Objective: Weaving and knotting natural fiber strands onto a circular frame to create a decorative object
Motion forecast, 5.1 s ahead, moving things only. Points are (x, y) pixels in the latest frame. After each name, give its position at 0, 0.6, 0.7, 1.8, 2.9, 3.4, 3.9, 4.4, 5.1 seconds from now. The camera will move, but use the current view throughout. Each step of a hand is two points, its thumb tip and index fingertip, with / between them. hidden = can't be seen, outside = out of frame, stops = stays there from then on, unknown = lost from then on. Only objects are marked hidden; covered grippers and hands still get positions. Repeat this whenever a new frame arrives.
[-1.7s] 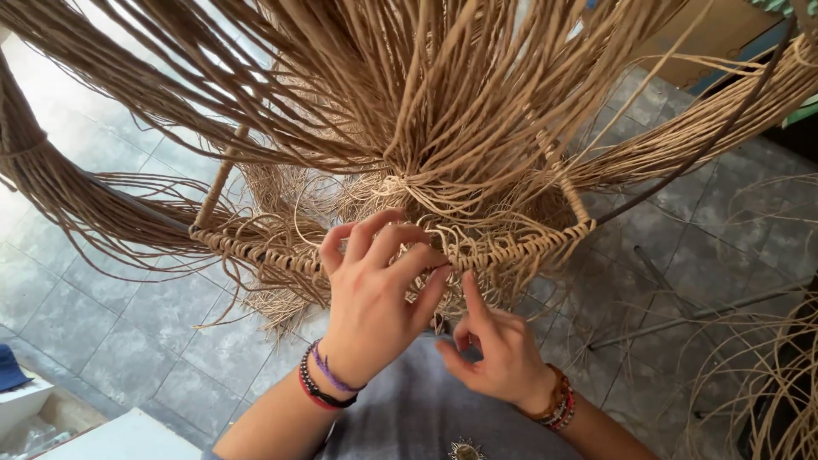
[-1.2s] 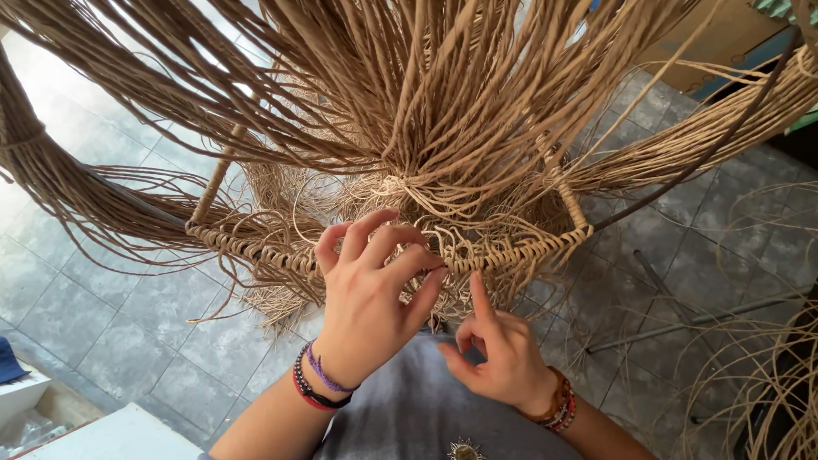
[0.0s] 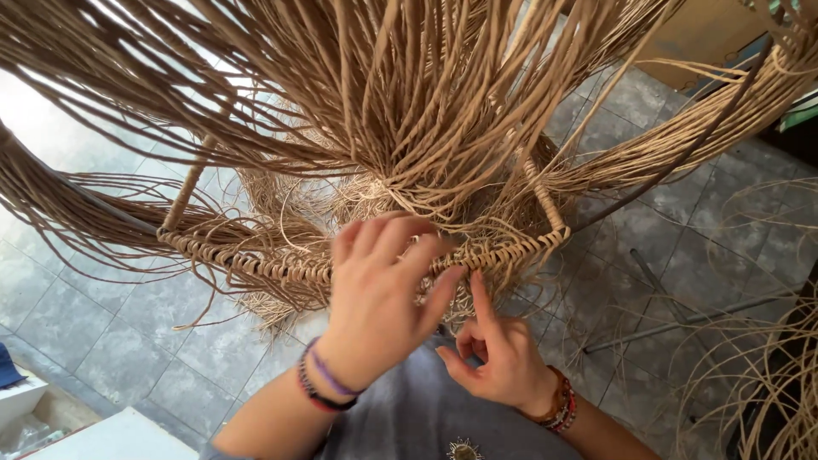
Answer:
circular frame with knotted fiber strands: (390, 169) (393, 171) (394, 171) (395, 173) (407, 175) (399, 181) (385, 186) (414, 175) (540, 142)
left hand: (461, 267)/(443, 258) (476, 268)/(462, 262) (476, 267)/(460, 262) (467, 270)/(454, 266) (498, 258)/(482, 250) (546, 257)/(527, 250) (499, 274)/(484, 262) (549, 315)/(541, 282) outside
right hand: (439, 346)/(474, 277) (453, 345)/(489, 277) (454, 345)/(489, 279) (477, 331)/(521, 266) (540, 289)/(561, 253) (550, 237)/(549, 221) (531, 249)/(526, 232) (530, 289)/(540, 246) outside

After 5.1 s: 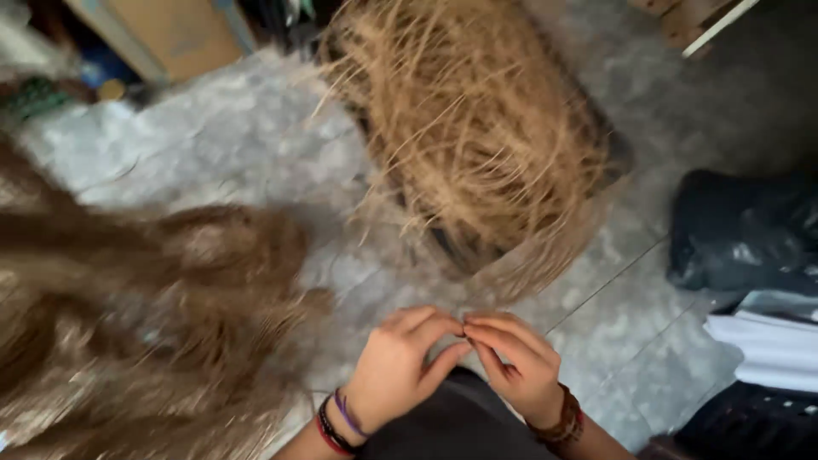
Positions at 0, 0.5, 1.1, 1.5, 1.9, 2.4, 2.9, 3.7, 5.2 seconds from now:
long tan fiber strand: hidden hidden (589, 165) (616, 192) (605, 183) (576, 183) (583, 272) (502, 299) (272, 315)
left hand: (464, 344)/(461, 327) (563, 246)/(565, 227) (534, 183)/(542, 205) (545, 110)/(564, 120) (594, 192)/(596, 198) (559, 154)/(571, 176) (563, 315)/(553, 313) (474, 307)/(492, 279) (369, 363)/(366, 360)
right hand: (473, 332)/(464, 326) (558, 205)/(571, 182) (579, 161)/(581, 158) (625, 204)/(606, 204) (625, 196)/(604, 179) (642, 260)/(611, 262) (612, 232)/(572, 230) (516, 317)/(495, 309) (277, 345)/(269, 364)

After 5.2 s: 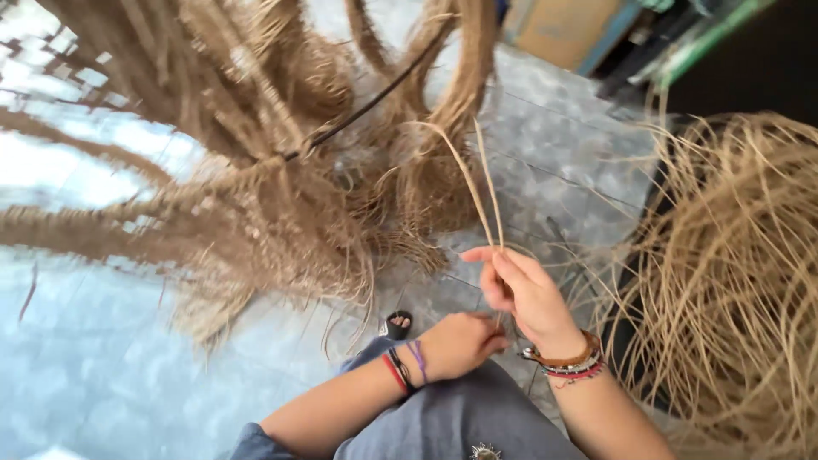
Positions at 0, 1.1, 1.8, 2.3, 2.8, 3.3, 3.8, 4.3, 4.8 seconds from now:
long tan fiber strand: (493, 236) (400, 284) (367, 283) (384, 274) (370, 277) (350, 268) (340, 261) (346, 211) (353, 208)
left hand: (505, 339)/(497, 334) (389, 283)/(408, 275) (344, 278)/(365, 281) (335, 296)/(336, 295) (330, 302)/(336, 299) (299, 307)/(300, 300) (292, 298)/(291, 297) (315, 244)/(315, 249) (303, 234)/(310, 241)
right hand: (494, 259)/(465, 263) (450, 308)/(431, 318) (420, 301)/(404, 308) (443, 278)/(429, 276) (404, 270)/(411, 278) (401, 256)/(410, 266) (398, 250)/(395, 255) (385, 194)/(383, 197) (407, 187)/(406, 185)

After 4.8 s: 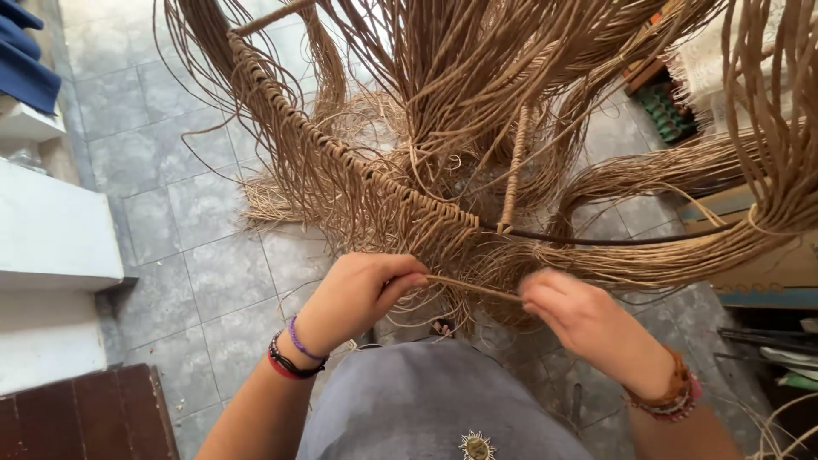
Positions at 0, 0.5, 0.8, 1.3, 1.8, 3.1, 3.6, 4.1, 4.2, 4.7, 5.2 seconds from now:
long tan fiber strand: (473, 287) (469, 284) (463, 192) (488, 249) (492, 258) (470, 248) (465, 249) (469, 257) (473, 251) (462, 269) (470, 271)
left hand: (424, 278)/(420, 283) (444, 333)/(451, 329) (497, 275)/(483, 243) (488, 268)/(481, 269) (491, 264)/(483, 263) (349, 224)/(344, 216) (353, 223)/(343, 219) (397, 243)/(405, 219) (469, 260)/(453, 245) (364, 257)/(369, 260) (462, 276)/(489, 259)
right hand: (527, 310)/(526, 304) (523, 276)/(503, 260) (489, 199)/(483, 194) (492, 248)/(499, 207) (487, 284)/(498, 277) (480, 271)/(476, 278) (474, 272)/(467, 277) (473, 277)/(462, 280) (473, 275)/(463, 278) (473, 270)/(459, 268) (486, 274)/(477, 265)

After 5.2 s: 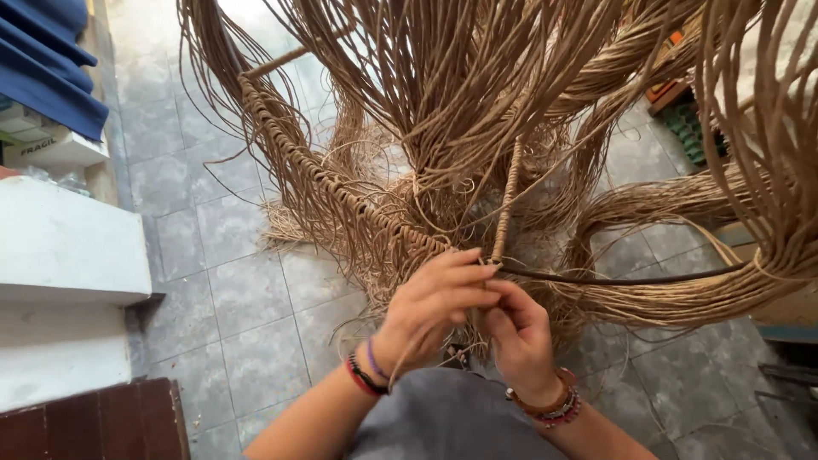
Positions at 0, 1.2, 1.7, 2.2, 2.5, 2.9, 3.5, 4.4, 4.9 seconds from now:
long tan fiber strand: (470, 304) (474, 303) (461, 300) (451, 281) (451, 288) (460, 279) hidden hidden hidden
left hand: (457, 313)/(486, 295) (412, 188)/(426, 233) (432, 278)/(445, 312) (410, 298)/(412, 338) (456, 328)/(443, 345) (430, 354)/(451, 348) outside outside outside
right hand: (489, 307)/(481, 296) (486, 320)/(478, 326) (469, 321)/(455, 314) (476, 274)/(477, 251) (472, 270)/(474, 261) (471, 268)/(481, 258) outside outside outside

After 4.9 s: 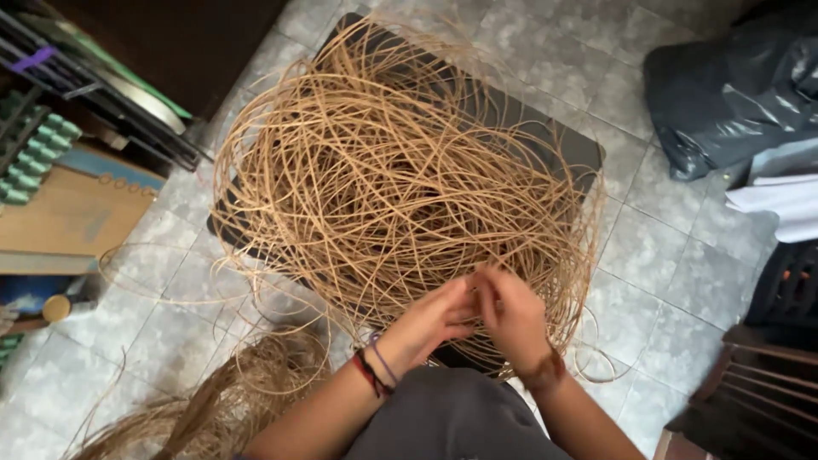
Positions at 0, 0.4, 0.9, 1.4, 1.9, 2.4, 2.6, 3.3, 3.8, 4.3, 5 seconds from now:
long tan fiber strand: (481, 275) (571, 298) (572, 366) (574, 450) outside outside outside outside outside outside outside
left hand: (463, 281)/(478, 278) (440, 273)/(470, 294) (559, 371)/(556, 392) outside outside outside outside outside outside outside outside
right hand: (480, 279)/(477, 271) (597, 297)/(596, 298) (624, 401)/(593, 358) (655, 458)/(597, 423) outside outside outside outside outside outside outside

